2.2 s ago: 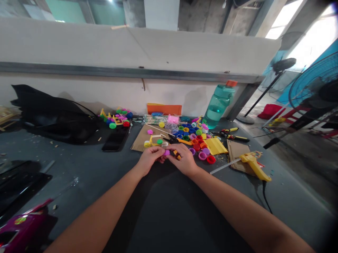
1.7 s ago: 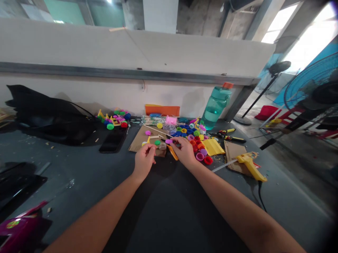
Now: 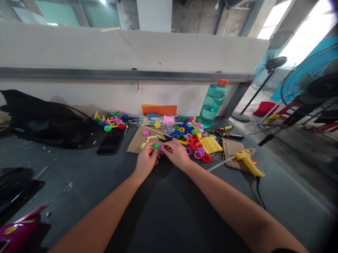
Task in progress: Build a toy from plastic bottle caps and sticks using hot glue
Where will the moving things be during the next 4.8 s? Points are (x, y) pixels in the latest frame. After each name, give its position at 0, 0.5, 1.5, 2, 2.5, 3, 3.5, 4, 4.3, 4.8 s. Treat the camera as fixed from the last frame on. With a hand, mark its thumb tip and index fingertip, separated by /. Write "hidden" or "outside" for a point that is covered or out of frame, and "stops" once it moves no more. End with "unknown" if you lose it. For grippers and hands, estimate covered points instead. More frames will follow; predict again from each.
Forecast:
small purple plastic piece: (162, 148) (161, 148) (163, 147) (166, 145) (165, 144) (170, 146) (172, 159) (170, 155) (169, 153) (173, 161)
left hand: (158, 150)/(158, 144) (159, 150)/(158, 144) (159, 150)/(158, 144) (158, 151)/(157, 145) (156, 153)/(157, 148) (161, 155)/(164, 154) (172, 159)/(172, 162) (169, 156)/(170, 157) (167, 154)/(167, 156) (173, 161)/(173, 163)
right hand: (163, 149)/(161, 146) (163, 149)/(161, 146) (164, 149)/(163, 147) (168, 145)/(169, 146) (165, 144)/(166, 144) (172, 144)/(173, 152) (173, 157)/(175, 163) (191, 152)/(189, 151) (242, 155)/(249, 148) (173, 160)/(175, 162)

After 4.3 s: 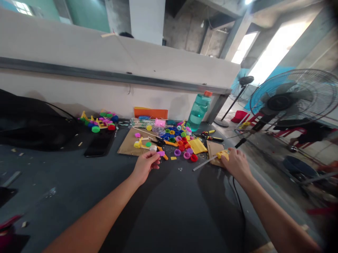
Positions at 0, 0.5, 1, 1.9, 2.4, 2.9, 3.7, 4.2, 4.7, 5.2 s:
small purple plastic piece: (162, 153) (166, 160) stops
left hand: (160, 154)/(160, 156) (166, 160)/(166, 162) (167, 161)/(166, 163) (167, 162)/(166, 164) (167, 161)/(166, 163) (166, 160)/(165, 164) (166, 159)/(165, 162) (165, 158)/(166, 160) (165, 158)/(165, 165) (164, 157)/(167, 159)
right hand: (222, 154)/(227, 149) (166, 159)/(167, 162) (167, 161)/(168, 164) (167, 161)/(168, 166) (166, 164)/(166, 162) (168, 164)/(167, 160) (169, 161)/(168, 159) (169, 160)/(169, 159) (168, 165)/(166, 160) (170, 161)/(169, 161)

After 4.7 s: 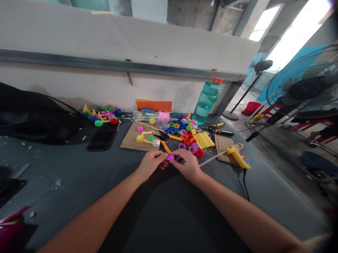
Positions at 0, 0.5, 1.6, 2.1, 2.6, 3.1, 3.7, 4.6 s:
small purple plastic piece: (171, 157) (171, 156) (168, 152) (184, 151) (233, 146) (187, 147) (178, 151) (181, 151)
yellow hot glue gun: (235, 153) (235, 153) (232, 150) (227, 147) (238, 149) (238, 149) (228, 150) (229, 150)
left hand: (168, 154)/(169, 161) (167, 152)/(170, 154) (166, 152)/(165, 153) (184, 151)/(180, 151) (236, 146)/(229, 147) (189, 149)/(183, 148) (177, 152)/(174, 153) (183, 153)/(177, 153)
right hand: (171, 161)/(169, 155) (173, 157)/(173, 156) (231, 156)/(235, 156) (225, 154)/(229, 151) (232, 160)/(236, 154) (228, 152)/(236, 147) (225, 156)/(232, 152) (231, 159)/(230, 154)

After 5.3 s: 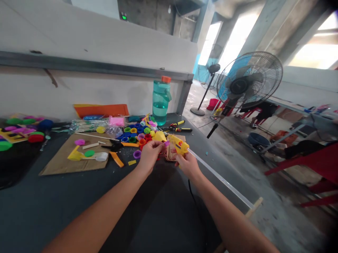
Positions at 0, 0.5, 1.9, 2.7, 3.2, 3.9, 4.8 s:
small purple plastic piece: (166, 143) (153, 138) (155, 139) (155, 140) (155, 140) (155, 141) (153, 135)
yellow hot glue gun: (179, 145) (177, 148) hidden (176, 151) (175, 151) (176, 150) (179, 147)
left hand: (167, 143)/(164, 146) (152, 140)/(150, 141) (155, 141)/(153, 141) (155, 142)/(153, 141) (154, 141)/(152, 141) (155, 143)/(153, 142) (150, 138)/(149, 138)

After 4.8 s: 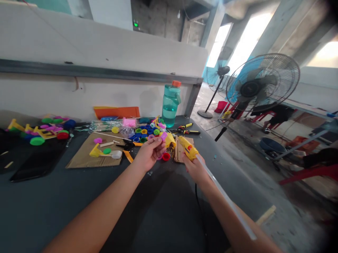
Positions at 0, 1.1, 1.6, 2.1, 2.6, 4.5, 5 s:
small purple plastic piece: (164, 136) (124, 167) (116, 161) (113, 150) (113, 155) stops
left hand: (161, 139)/(160, 139) (120, 168)/(120, 167) (102, 159)/(106, 155) (94, 161)/(93, 148) (99, 159)/(99, 150) (103, 161)/(100, 149) (107, 159)/(103, 153)
right hand: (183, 154)/(184, 156) (127, 158)/(128, 163) (119, 158)/(122, 158) (114, 151)/(115, 151) (116, 154)/(114, 155) (112, 157)/(110, 157) (113, 157)/(109, 158)

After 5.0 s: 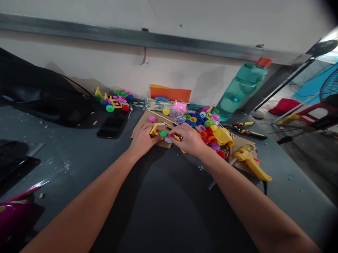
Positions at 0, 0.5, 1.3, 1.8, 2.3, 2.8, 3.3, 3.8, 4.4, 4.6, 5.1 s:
right hand: (172, 137)/(168, 137) (171, 137)/(170, 134) (168, 139)/(168, 133) (169, 139)/(169, 133) (170, 138)/(170, 134) (171, 138)/(169, 135) (171, 138)/(168, 138) (171, 139)/(168, 137) (174, 139)/(172, 138) (175, 137)/(173, 131) (173, 137)/(172, 134)

